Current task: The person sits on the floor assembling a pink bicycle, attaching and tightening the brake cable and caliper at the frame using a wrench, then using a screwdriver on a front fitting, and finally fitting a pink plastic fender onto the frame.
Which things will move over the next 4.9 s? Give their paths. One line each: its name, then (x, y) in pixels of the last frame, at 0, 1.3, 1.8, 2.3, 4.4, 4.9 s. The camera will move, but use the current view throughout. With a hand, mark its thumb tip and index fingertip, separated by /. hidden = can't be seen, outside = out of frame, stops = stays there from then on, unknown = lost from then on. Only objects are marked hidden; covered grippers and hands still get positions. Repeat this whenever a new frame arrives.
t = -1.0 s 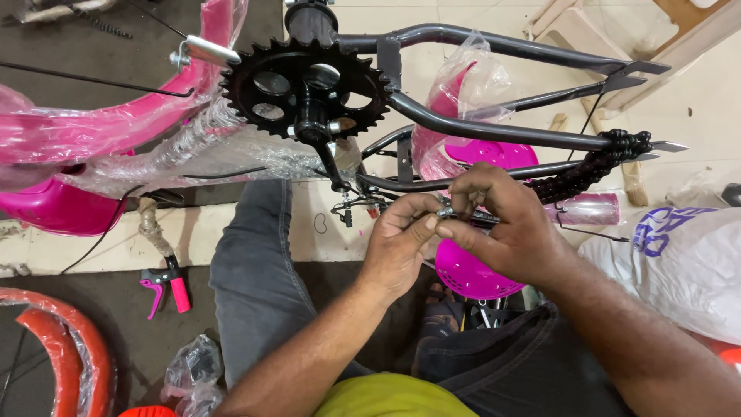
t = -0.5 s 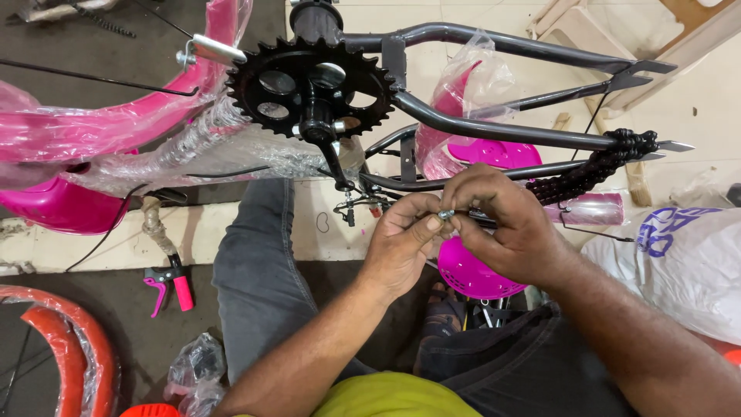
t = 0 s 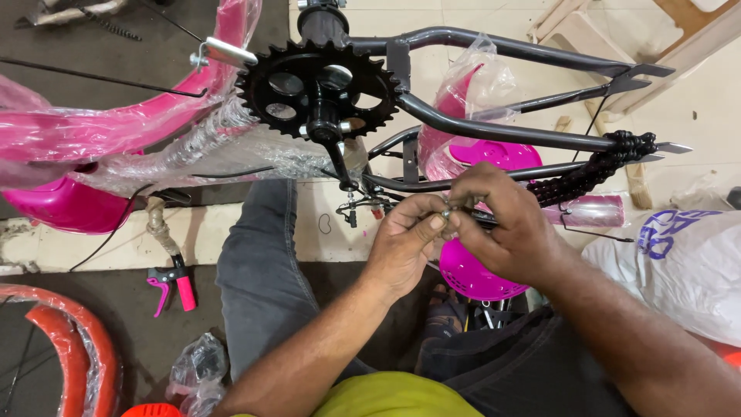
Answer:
left hand: (438, 219)/(441, 208) (501, 110)/(496, 79) (457, 66)/(458, 60) (525, 8)/outside unknown
right hand: (452, 217)/(458, 195) (557, 144)/(554, 130) (514, 77)/(502, 70) (498, 26)/(487, 35) unknown

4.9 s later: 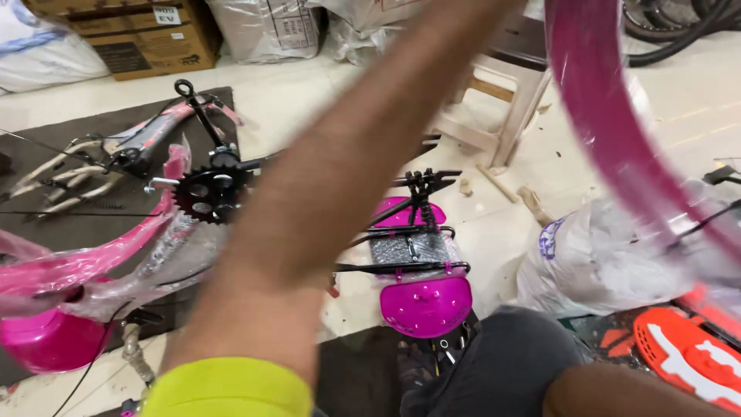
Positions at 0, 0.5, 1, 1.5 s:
pink plastic-wrapped fender with wire stay: hidden (79, 311) (159, 409) (275, 286)

